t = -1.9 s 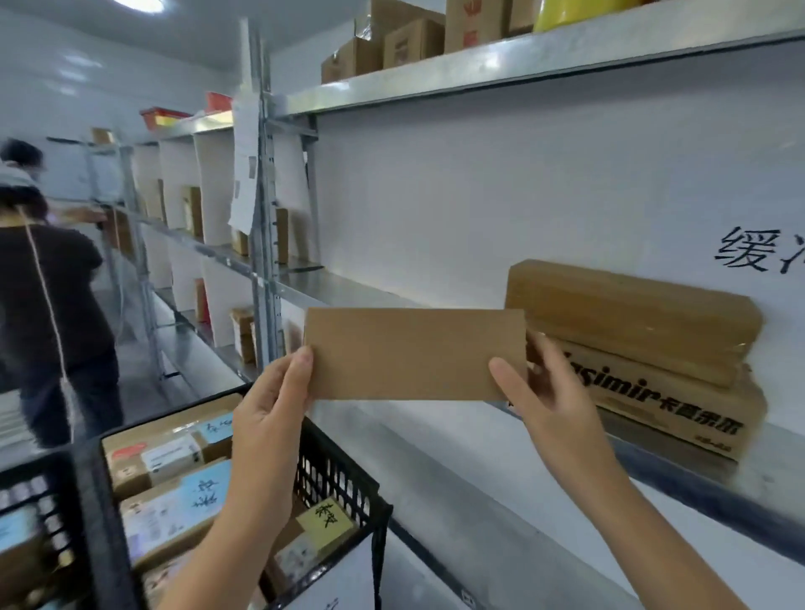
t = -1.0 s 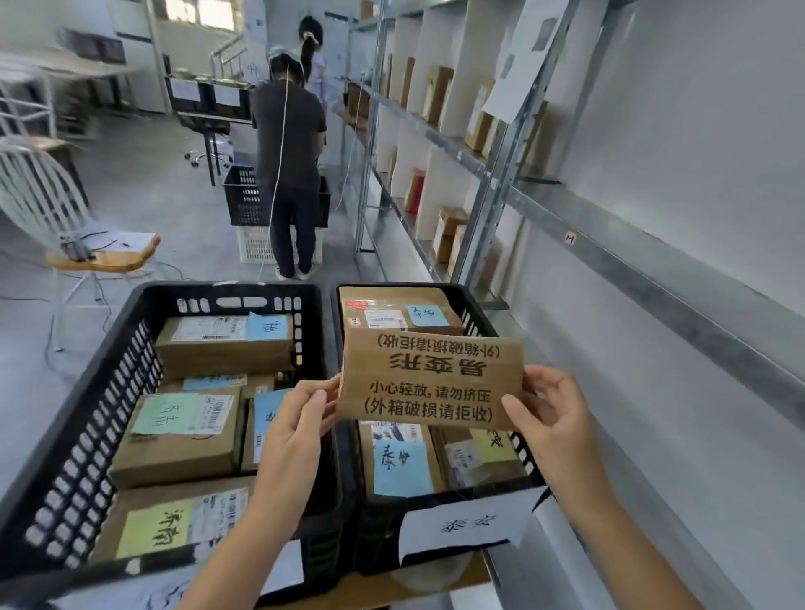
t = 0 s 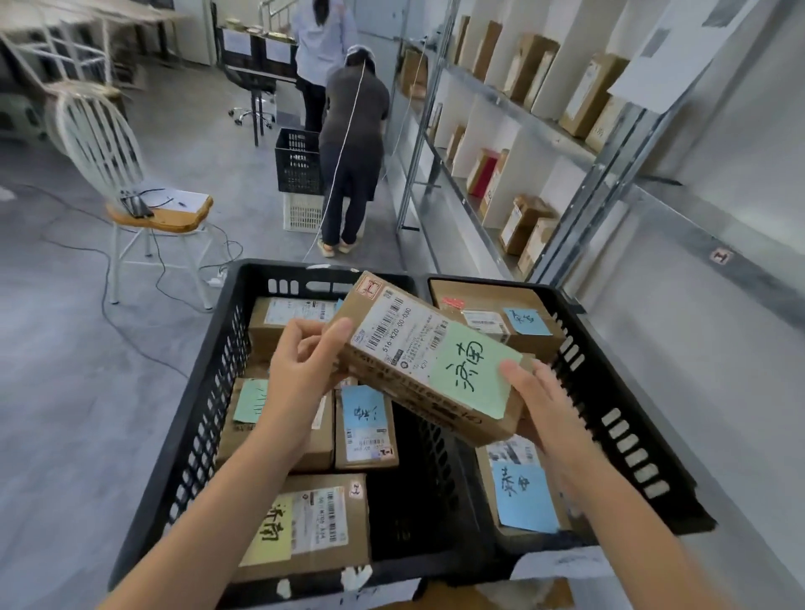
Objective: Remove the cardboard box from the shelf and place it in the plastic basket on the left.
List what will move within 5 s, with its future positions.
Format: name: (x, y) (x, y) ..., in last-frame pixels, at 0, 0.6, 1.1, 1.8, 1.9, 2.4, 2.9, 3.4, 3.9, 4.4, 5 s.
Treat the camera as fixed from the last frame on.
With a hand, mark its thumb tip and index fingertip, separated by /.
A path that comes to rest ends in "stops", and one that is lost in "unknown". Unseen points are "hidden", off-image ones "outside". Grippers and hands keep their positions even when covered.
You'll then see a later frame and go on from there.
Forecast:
small cardboard box with green note: (431, 358) (375, 385) (387, 410) (387, 403) (391, 411) stops
long taped cardboard box with blue note: outside outside outside outside outside outside outside outside outside outside (675, 489)
left hand: (350, 327)/(337, 339) (318, 321)/(331, 324) (354, 385)/(362, 374) (362, 394)/(371, 372) (372, 377)/(380, 354) (600, 396)/(600, 341) outside outside outside outside outside
right hand: (501, 366)/(488, 360) (400, 408)/(391, 421) (390, 420)/(386, 435) (409, 434)/(408, 442) (419, 419)/(412, 427) (692, 410)/(694, 366) outside unknown

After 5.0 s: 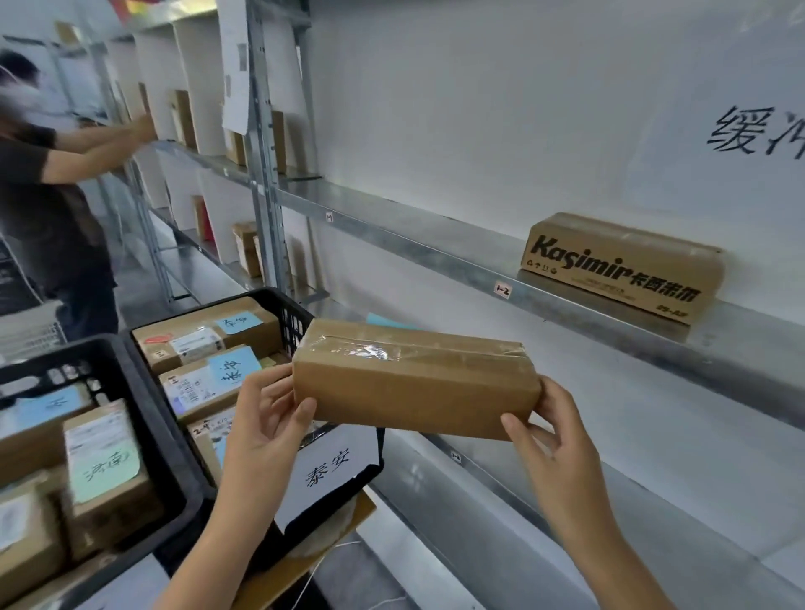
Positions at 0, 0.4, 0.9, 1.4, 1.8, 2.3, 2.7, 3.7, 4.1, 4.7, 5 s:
long taped cardboard box with blue note: (415, 380) (399, 394) (402, 406) (375, 404) (306, 392) (89, 422) (5, 427) outside outside stops
left hand: (316, 403)/(304, 376) (255, 413)/(268, 429) (279, 386)/(301, 384) (263, 405)/(269, 399) (168, 406)/(187, 404) outside outside outside outside (310, 216)/(306, 180) (454, 211)/(454, 178)
right hand: (504, 416)/(523, 375) (498, 405)/(510, 406) (484, 448)/(503, 396) (444, 425)/(466, 378) (355, 395)/(373, 338) (134, 372)/(152, 380) (40, 379)/(79, 387) (51, 359)/(89, 349) (76, 289)/(89, 275) (345, 200)/(355, 184) (489, 199)/(504, 177)

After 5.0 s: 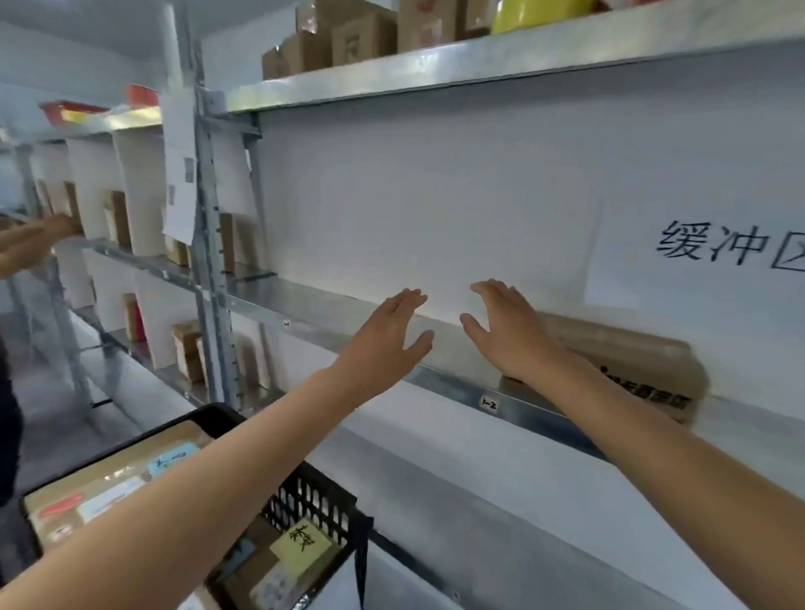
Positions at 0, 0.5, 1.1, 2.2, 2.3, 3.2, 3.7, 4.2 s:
Kasimir printed cardboard box: (616, 371) (605, 366) (560, 316) (384, 374) (370, 377) (157, 582) outside outside
left hand: (429, 330)/(423, 292) (538, 328)/(514, 327) (463, 297)/(470, 294) (252, 428)/(274, 416) (229, 430)/(254, 429) outside outside outside
right hand: (463, 313)/(473, 287) (661, 352)/(670, 353) (612, 325)/(613, 301) (471, 321)/(462, 349) (445, 328)/(447, 354) (240, 499)/(232, 520) outside outside

